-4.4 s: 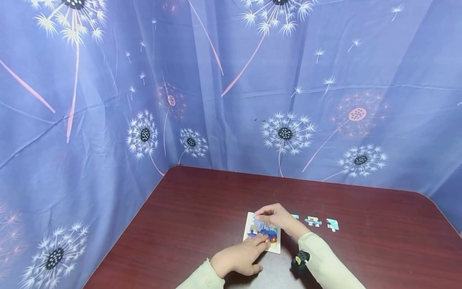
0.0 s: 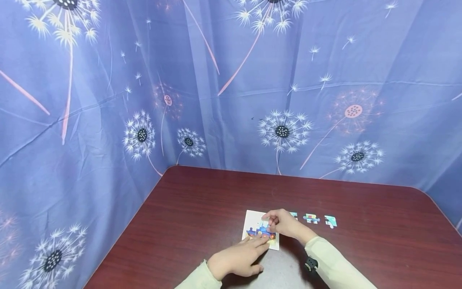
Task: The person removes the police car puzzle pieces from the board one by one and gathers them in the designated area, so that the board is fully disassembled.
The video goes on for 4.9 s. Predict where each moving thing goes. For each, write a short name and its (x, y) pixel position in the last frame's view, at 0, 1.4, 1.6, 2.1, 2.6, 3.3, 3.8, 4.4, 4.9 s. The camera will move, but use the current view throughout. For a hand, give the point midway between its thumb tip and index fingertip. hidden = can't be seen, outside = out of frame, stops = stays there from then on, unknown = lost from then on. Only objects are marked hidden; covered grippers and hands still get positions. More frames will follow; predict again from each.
blue and white cross-shaped jigsaw piece: (262, 229) (262, 229) (263, 229) (262, 224) (267, 221) (296, 218) (312, 230) stops
right hand: (268, 226) (267, 226) (268, 226) (267, 222) (271, 213) (299, 214) (317, 224) (319, 229) (319, 229)

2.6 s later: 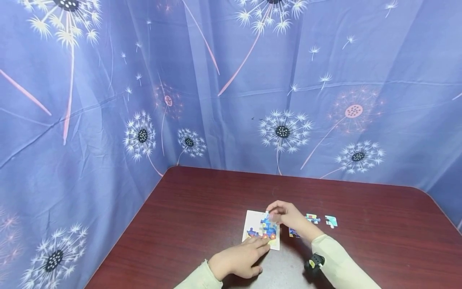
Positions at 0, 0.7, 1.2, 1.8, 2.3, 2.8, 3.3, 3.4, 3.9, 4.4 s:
blue and white cross-shaped jigsaw piece: (267, 221) (296, 218) (313, 230) (315, 233) stops
right hand: (271, 213) (300, 214) (317, 224) (319, 229) (320, 229) (320, 229) (318, 226) (315, 224) (291, 217) (274, 224)

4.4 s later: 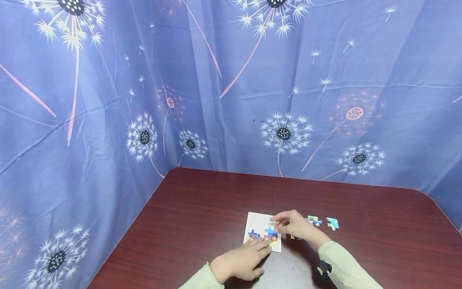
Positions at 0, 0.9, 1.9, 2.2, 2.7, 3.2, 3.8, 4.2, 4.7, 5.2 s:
light blue jigsaw edge piece: (272, 232) (272, 230) (274, 229) (278, 226) (289, 223) (308, 223) (330, 231) (335, 238) stops
right hand: (275, 226) (275, 232) (278, 223) (281, 221) (293, 219) (313, 220) (337, 227) (341, 235) stops

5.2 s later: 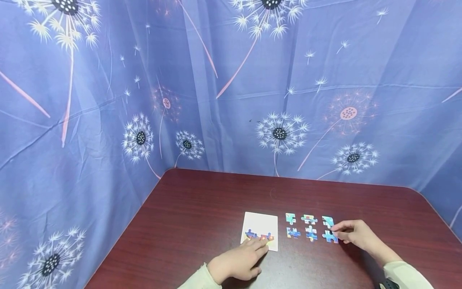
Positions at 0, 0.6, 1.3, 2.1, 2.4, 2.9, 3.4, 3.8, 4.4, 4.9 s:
left hand: (267, 259) (267, 260) (267, 260) (270, 262) (277, 265) stops
right hand: (336, 233) (328, 228) (262, 230) (262, 231) (262, 230) (262, 229) (256, 230) (255, 231) (255, 232) (256, 226)

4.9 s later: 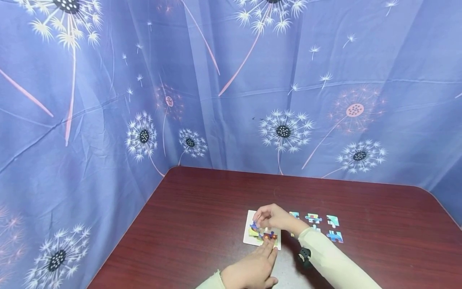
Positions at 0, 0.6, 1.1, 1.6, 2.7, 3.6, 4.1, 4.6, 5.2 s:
dark blue and yellow jigsaw corner piece: (255, 229) (269, 220) (283, 223) (295, 234) (298, 247) stops
right hand: (259, 225) (273, 215) (287, 217) (301, 228) (303, 241) (301, 240) (283, 226) (266, 228) (264, 234)

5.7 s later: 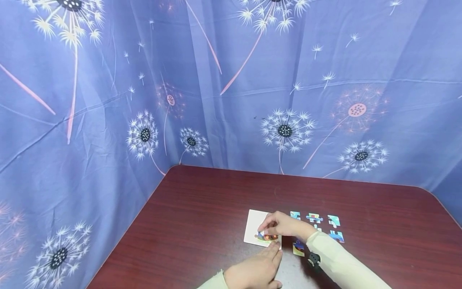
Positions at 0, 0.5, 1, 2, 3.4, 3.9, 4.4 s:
jigsaw edge piece with wheel and yellow strip: (263, 238) (263, 237) (263, 235) (287, 225) (320, 251) stops
right hand: (264, 232) (264, 232) (265, 231) (290, 219) (326, 247) (326, 250) (324, 251)

